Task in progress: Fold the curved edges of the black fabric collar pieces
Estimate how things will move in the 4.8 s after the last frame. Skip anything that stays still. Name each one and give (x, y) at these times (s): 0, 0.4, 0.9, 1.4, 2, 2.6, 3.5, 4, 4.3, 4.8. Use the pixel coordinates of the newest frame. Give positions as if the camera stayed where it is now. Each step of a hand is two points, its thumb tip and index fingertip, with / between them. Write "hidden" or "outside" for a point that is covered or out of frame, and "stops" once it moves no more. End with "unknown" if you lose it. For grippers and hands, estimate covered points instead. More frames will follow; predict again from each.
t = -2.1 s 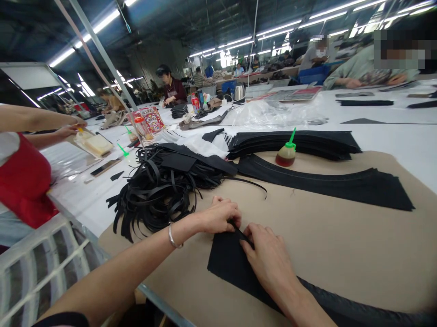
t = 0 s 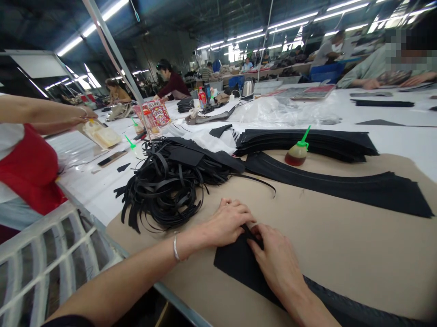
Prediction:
black curved fabric collar piece: (318, 300) (316, 299) (316, 299) (314, 296) (315, 293) (305, 283) (357, 319) (359, 317) (360, 316) (368, 319)
left hand: (242, 228)/(253, 225) (240, 227)/(249, 230) (240, 226)/(247, 233) (240, 233)/(247, 235) (233, 244)/(245, 235) (233, 245)/(243, 236) (254, 249)/(264, 245) (258, 248)/(271, 259) (260, 249)/(272, 261) (259, 257)/(277, 261)
right hand: (252, 239)/(249, 235) (255, 241)/(248, 236) (254, 241)/(248, 238) (256, 249)/(246, 244) (258, 245)/(245, 233) (253, 240)/(236, 225) (272, 261)/(269, 250) (283, 264)/(276, 264) (284, 267)/(276, 266) (291, 273)/(282, 276)

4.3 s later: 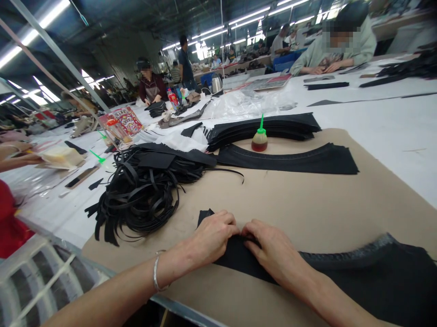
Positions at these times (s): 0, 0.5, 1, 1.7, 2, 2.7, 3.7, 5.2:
black curved fabric collar piece: (304, 263) (308, 263) (316, 266) (325, 269) (324, 269) (332, 277) (297, 279) (298, 283)
left hand: (230, 231)/(241, 238) (229, 238)/(245, 238) (230, 249)/(249, 241) (240, 254)/(245, 238) (244, 260)/(247, 238) (257, 255)/(268, 251) (220, 240)/(226, 224) (267, 278)/(289, 263)
right hand: (251, 241)/(244, 242) (255, 244)/(249, 248) (264, 250)/(256, 256) (277, 260)/(265, 262) (276, 260)/(263, 260) (279, 259)/(264, 257) (278, 260)/(276, 260) (307, 271)/(300, 278)

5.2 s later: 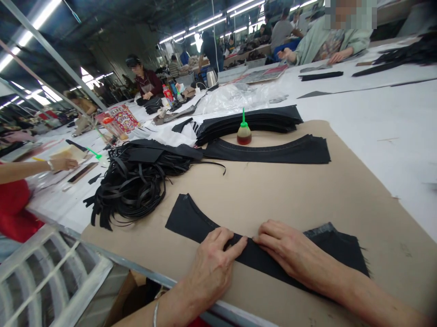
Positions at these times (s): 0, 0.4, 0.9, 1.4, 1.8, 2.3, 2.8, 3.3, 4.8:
black curved fabric collar piece: (254, 254) (255, 255) (235, 254) (246, 263) (248, 266) (251, 268) (247, 263) stops
left hand: (230, 251)/(249, 239) (237, 254)/(253, 238) (227, 249)/(236, 238) (236, 247)/(255, 250) (239, 250)/(255, 252) (247, 255)/(261, 260) (248, 269)/(269, 256) (252, 274)/(273, 260) (287, 291)/(302, 269)
right hand: (261, 245)/(257, 251) (264, 247)/(256, 249) (252, 250)/(242, 249) (259, 256)/(256, 256) (270, 259)/(263, 255) (269, 258)/(265, 265) (281, 265)/(273, 271) (289, 269)/(279, 273) (320, 278)/(313, 283)

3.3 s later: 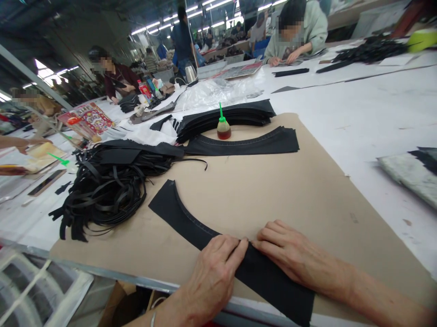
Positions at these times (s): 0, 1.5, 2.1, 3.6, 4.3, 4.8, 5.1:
left hand: (232, 260)/(250, 243) (262, 269)/(274, 247) (263, 266)/(279, 247) (283, 266)/(298, 245) (282, 266)/(298, 246) (278, 266)/(297, 247) (280, 265)/(306, 246)
right hand: (264, 249)/(256, 254) (289, 251)/(283, 257) (297, 256)/(284, 255) (333, 257)/(297, 243) (323, 268)/(296, 247) (338, 270)/(302, 240) (343, 272)/(317, 250)

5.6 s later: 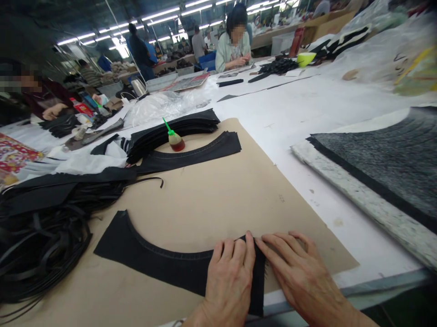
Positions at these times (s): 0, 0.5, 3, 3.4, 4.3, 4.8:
black curved fabric collar piece: (180, 269) (190, 261) hidden (209, 151) stops
left hand: (240, 260)/(252, 234) (222, 264)/(235, 247) unknown
right hand: (274, 258)/(256, 243) (278, 253)/(258, 233) (243, 170)/(236, 165) unknown

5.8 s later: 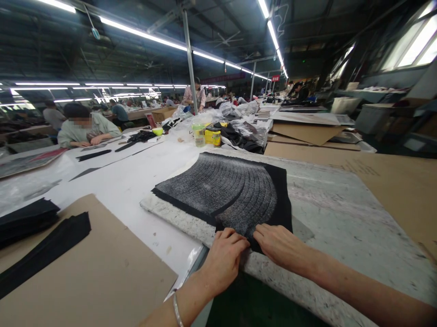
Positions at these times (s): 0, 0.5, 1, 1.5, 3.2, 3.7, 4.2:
black curved fabric collar piece: (281, 200) (281, 201) (282, 199) (282, 199) hidden (342, 140) (177, 227)
left hand: (241, 248)/(254, 248) (238, 248)/(255, 243) (233, 248)/(249, 234) (235, 249)/(249, 240) (280, 218)/(282, 214) (292, 199)/(285, 192) (72, 307)/(102, 272)
right hand: (265, 240)/(259, 244) (259, 254)/(259, 248) (257, 242)/(257, 241) (256, 238)/(258, 238) unknown

